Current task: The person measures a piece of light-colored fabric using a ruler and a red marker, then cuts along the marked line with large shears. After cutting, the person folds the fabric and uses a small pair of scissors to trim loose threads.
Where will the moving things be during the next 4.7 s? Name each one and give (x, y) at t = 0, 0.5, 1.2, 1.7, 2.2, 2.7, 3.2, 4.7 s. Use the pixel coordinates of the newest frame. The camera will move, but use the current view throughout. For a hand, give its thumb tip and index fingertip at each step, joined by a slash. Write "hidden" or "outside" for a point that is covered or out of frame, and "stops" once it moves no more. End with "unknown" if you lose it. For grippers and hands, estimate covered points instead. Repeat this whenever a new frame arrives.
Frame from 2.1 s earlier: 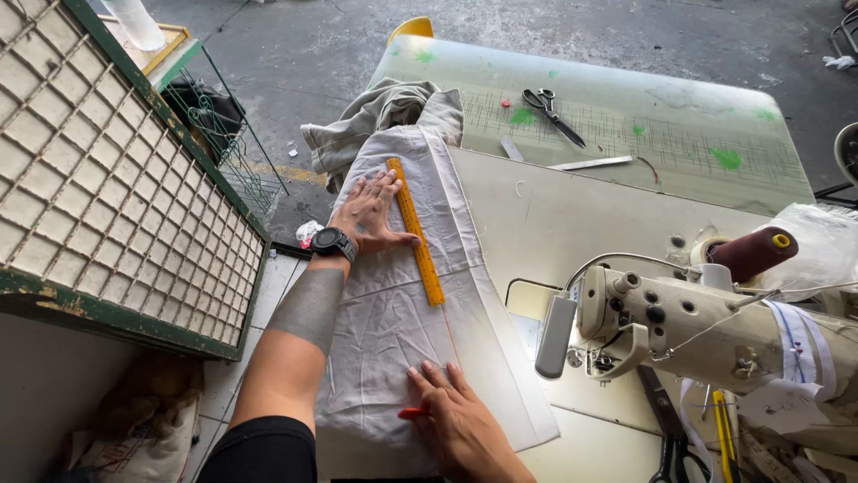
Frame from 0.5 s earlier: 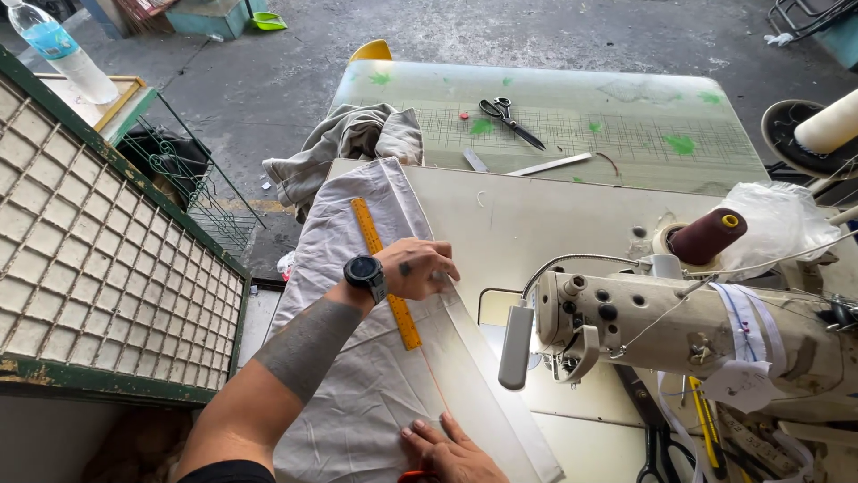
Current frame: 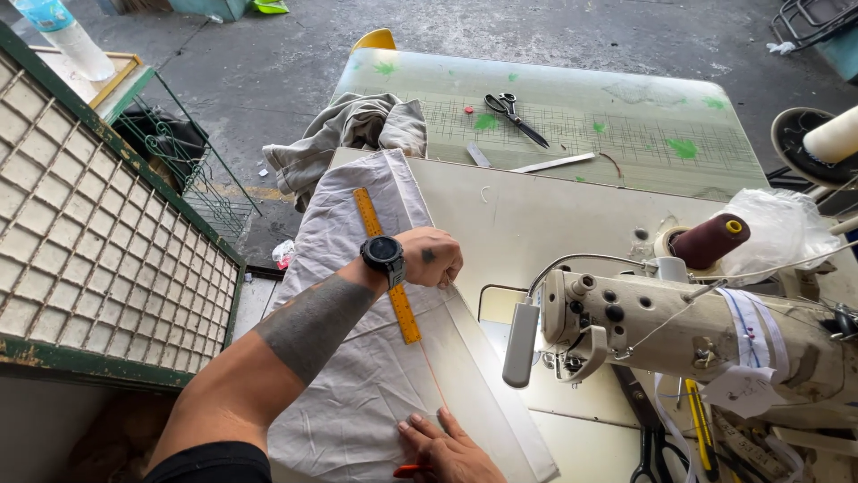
red tailor's chalk: (409, 471) (419, 441) (423, 321) stops
light grey fabric piece: (389, 333) (385, 331) (378, 308) (384, 299) (383, 300) (382, 299) (378, 302) (379, 309)
left hand: (435, 271)/(441, 282) (446, 283)/(461, 261) (397, 162)/(371, 154) (380, 149)/(376, 147) (390, 148)/(387, 147) (385, 143)/(385, 145) (438, 234)/(447, 234) (421, 226)/(426, 234)
right hand: (404, 472)/(405, 424) (416, 408)/(430, 398) (431, 322)/(433, 326) (431, 322)/(432, 325) (430, 322)/(431, 320) (427, 320)/(429, 314) (428, 318)/(433, 328) (430, 319)/(432, 319)

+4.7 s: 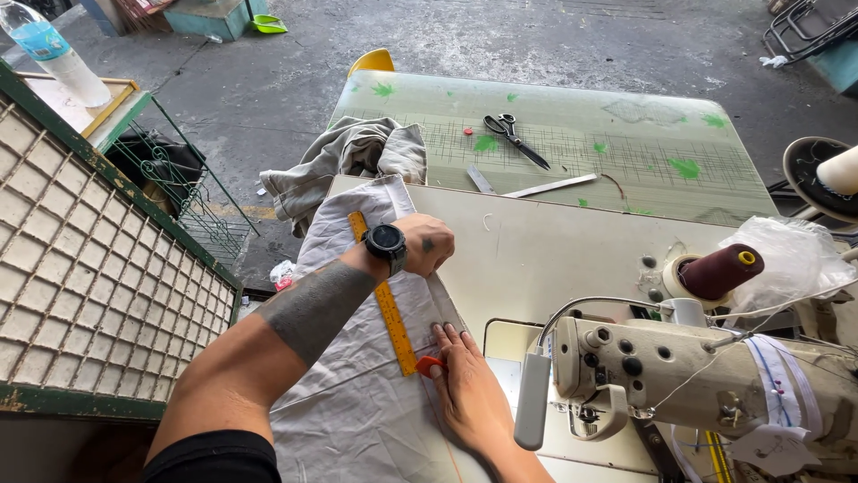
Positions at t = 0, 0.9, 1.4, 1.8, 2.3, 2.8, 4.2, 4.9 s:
left hand: (424, 261)/(429, 269) (442, 298)/(438, 253) (431, 261)/(412, 212) (389, 211)/(391, 185) (448, 311)/(457, 300) (439, 248)/(448, 239) (435, 271)/(435, 284) (427, 248)/(419, 212)
right hand: (436, 365)/(437, 364) (434, 367)/(438, 364) (435, 369)/(439, 374) (435, 368)/(439, 372) (436, 365)/(440, 363) (434, 368)/(439, 368) (434, 368)/(436, 337) (435, 367)/(440, 371)

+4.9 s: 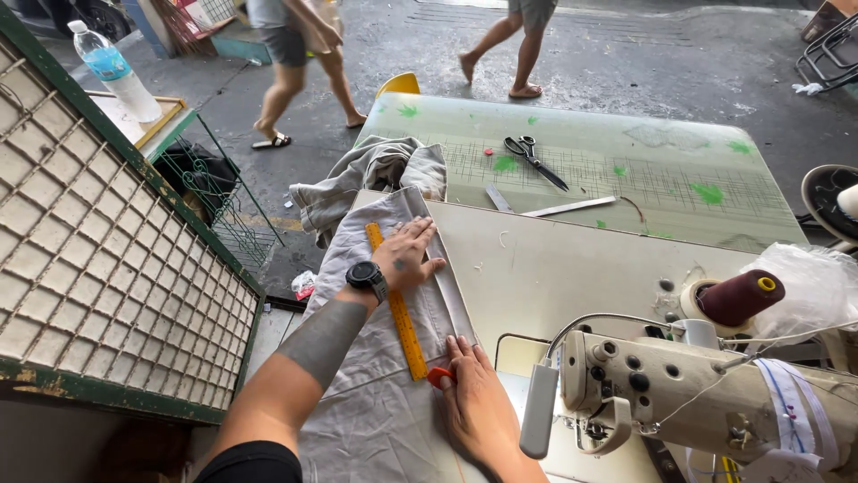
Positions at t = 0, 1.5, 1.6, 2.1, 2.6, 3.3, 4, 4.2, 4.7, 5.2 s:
orange ruler: (397, 302) (397, 302) (397, 302) (397, 302) (397, 302) (406, 319) stops
light grey fabric piece: (391, 365) (401, 353) (401, 355) (398, 386) stops
left hand: (443, 262)/(437, 227) (418, 188)/(414, 184) (420, 190)/(414, 188) (455, 273)/(446, 226) (422, 359)/(403, 295) (430, 382)/(409, 312) (432, 390)/(408, 313) stops

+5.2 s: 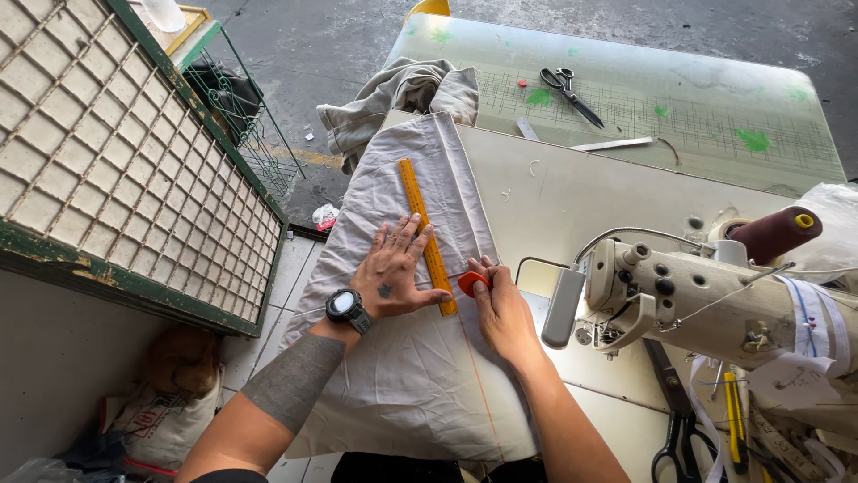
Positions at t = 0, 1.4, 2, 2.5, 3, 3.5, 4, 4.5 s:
red tailor's chalk: (471, 283) (469, 285) (466, 285) (470, 283) (453, 234) (420, 155) (437, 219) (464, 308)
right hand: (476, 282)/(480, 287) (473, 284)/(477, 288) (471, 285)/(476, 289) (475, 280)/(479, 285) (456, 232)/(465, 231) (420, 157)/(423, 146) (438, 218)/(444, 222) (472, 310)/(466, 292)

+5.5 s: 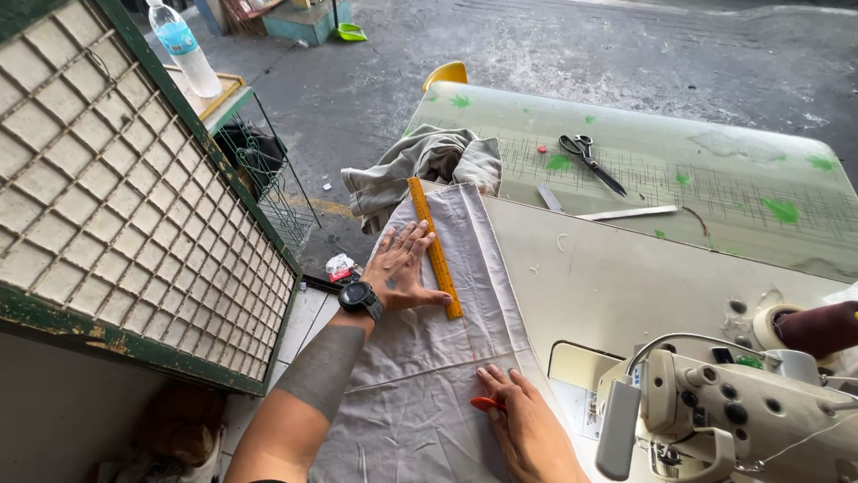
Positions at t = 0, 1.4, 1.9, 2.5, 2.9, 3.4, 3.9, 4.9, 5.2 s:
orange ruler: (434, 248) (437, 254) (435, 254) (436, 255) (434, 254) (426, 251) (429, 252) (439, 265) (508, 450)
red tailor's chalk: (484, 402) (483, 402) (483, 402) (487, 396) (457, 231) (429, 188) (484, 349) hidden hidden
left hand: (451, 300)/(432, 233) (447, 304)/(434, 242) (447, 305)/(433, 242) (447, 305)/(434, 242) (449, 304)/(434, 243) (447, 302)/(430, 240) (445, 302)/(430, 239) (424, 269)/(420, 250) (425, 274)/(425, 248)
right hand: (495, 409)/(483, 387) (492, 413)/(482, 373) (492, 412)/(481, 375) (495, 402)/(484, 385) (462, 231)/(467, 226) (434, 190)/(435, 182) (484, 348)/(494, 346) (471, 321)/(488, 318) outside

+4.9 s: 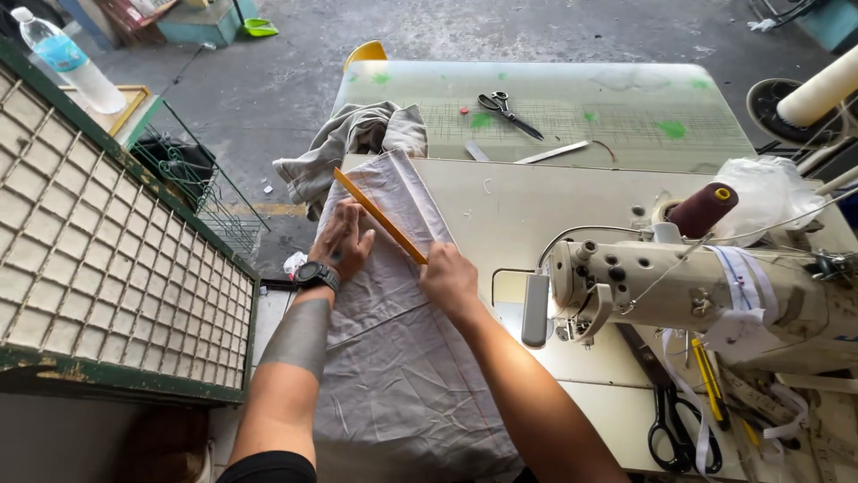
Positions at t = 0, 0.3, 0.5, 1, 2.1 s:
orange ruler: (382, 219) (470, 360) (638, 478) (698, 375) (684, 364)
left hand: (371, 230)/(364, 213) (373, 233)/(368, 209) (392, 249)/(380, 222) (399, 253)/(394, 237) (418, 289)/(413, 251)
right hand: (422, 265)/(437, 260) (534, 433)/(543, 436) outside (712, 399)/(739, 388) outside/(563, 443)

